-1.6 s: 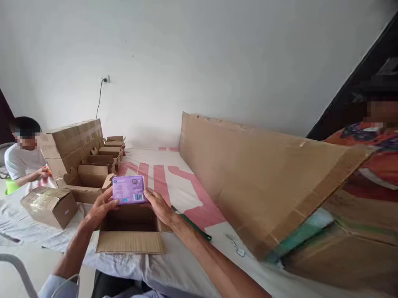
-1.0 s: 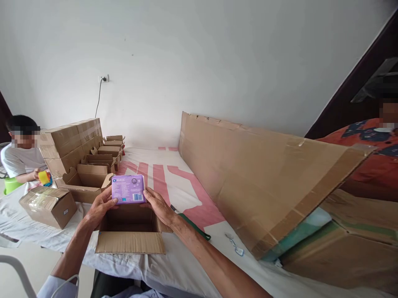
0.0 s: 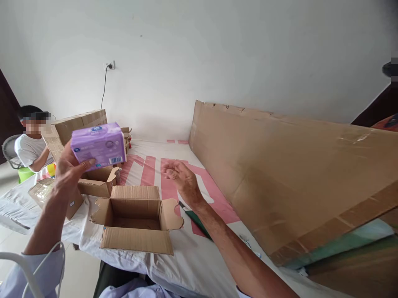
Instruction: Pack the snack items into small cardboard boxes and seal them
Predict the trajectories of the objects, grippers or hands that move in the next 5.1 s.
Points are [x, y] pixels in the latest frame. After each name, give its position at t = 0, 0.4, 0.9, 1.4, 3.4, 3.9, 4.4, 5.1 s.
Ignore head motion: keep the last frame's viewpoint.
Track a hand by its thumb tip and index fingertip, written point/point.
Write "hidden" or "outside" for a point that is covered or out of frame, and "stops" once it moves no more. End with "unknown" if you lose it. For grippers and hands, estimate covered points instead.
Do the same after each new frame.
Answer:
purple snack packet: [99, 147] [88, 142] [94, 145] [118, 169] [171, 190] [170, 190] [165, 180] [118, 170]
open empty cardboard box: [98, 180] [98, 180] [98, 180] [98, 180] hidden [107, 162] [109, 157] [109, 157]
left hand: [98, 160]/[88, 139] [90, 152]/[78, 139] [95, 150]/[85, 141] [116, 173]/[108, 163] unknown
right hand: [166, 170]/[164, 165] [172, 188]/[170, 191] [171, 202]/[172, 209] [175, 194]/[172, 197] [178, 195]/[179, 195] [177, 197]/[179, 195] [169, 185]/[174, 181] [153, 171]/[155, 164]

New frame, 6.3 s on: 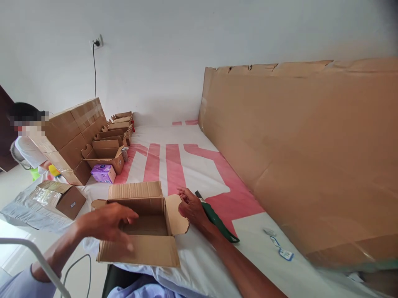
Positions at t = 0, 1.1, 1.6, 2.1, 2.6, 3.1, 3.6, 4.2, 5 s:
open empty cardboard box: hidden [97, 177] [94, 182] [102, 185] stops
small cardboard box with clear tape: [59, 199] [59, 199] [59, 199] [61, 202] [64, 207] [85, 219] [135, 223] [145, 222] [145, 224]
green utility knife: [217, 219] [217, 219] [217, 219] [217, 219] [217, 219] [217, 219] [217, 219] [217, 219] [209, 213]
left hand: [131, 238]/[136, 220] [82, 190]/[88, 185] [88, 194]/[91, 180] [53, 190]/[43, 192] [55, 199]/[41, 196] [75, 207]/[64, 199] [106, 223]/[107, 209] [113, 222]/[116, 215] [115, 225]/[117, 218]

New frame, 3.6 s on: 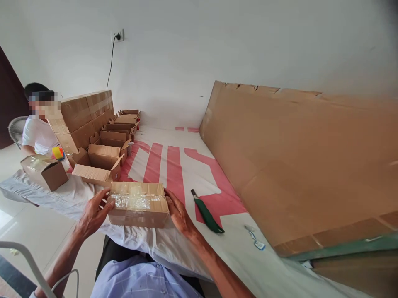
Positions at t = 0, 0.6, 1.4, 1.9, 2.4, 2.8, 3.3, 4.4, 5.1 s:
small cardboard box with clear tape: [139, 204] [148, 205] [149, 206] [149, 206] [143, 209] [142, 212] [141, 212] [139, 212] [142, 209]
green utility knife: [206, 213] [206, 213] [201, 206] [190, 192] [170, 192] [149, 204] [136, 202] [123, 203] [206, 187]
left hand: [113, 200]/[113, 190] [120, 200]/[122, 195] [123, 201]/[123, 198] [124, 204]/[126, 196] [115, 208]/[120, 198] [115, 211]/[120, 198] [117, 213]/[120, 199] [117, 213]/[122, 198] [117, 208]/[121, 194]
right hand: [165, 194]/[157, 187] [175, 197]/[165, 197] [204, 213]/[204, 211] [196, 194]/[190, 200] [178, 196]/[172, 198] [155, 203]/[149, 203] [148, 200]/[141, 202] [141, 199]/[146, 207] [210, 187]/[205, 188]

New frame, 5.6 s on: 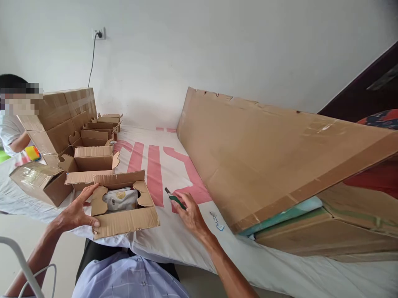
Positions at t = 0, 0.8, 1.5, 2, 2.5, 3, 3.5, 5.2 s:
green utility knife: [176, 199] [199, 221] stops
white Super Meal pouch: [121, 199] [121, 199] [121, 199] [121, 199] [121, 199] [116, 200] [118, 193] [116, 173]
left hand: [101, 221]/[101, 182] [102, 220]/[103, 185] [112, 204]/[107, 183] [89, 196]/[96, 187] [110, 214]/[102, 190] [112, 216]/[102, 189] [111, 213]/[102, 187] [110, 185]/[111, 165]
right hand: [172, 199]/[171, 194] [142, 217]/[136, 183] [140, 197]/[136, 179] [159, 190]/[146, 187] [140, 198]/[139, 196] [136, 198]/[135, 198] [135, 179]/[138, 184] unknown

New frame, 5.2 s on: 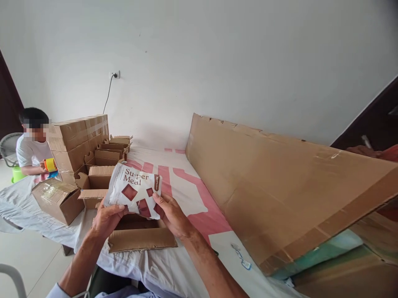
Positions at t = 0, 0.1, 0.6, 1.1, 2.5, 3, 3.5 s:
white Super Meal pouch: [134, 191] [135, 192] [137, 192] [139, 191] [135, 186] [136, 188] [140, 183]
left hand: [126, 203]/[126, 184] [125, 201]/[125, 187] [127, 202]/[127, 194] [127, 201]/[127, 193] [124, 194]/[120, 189] [125, 196]/[121, 190] [127, 192]/[125, 186]

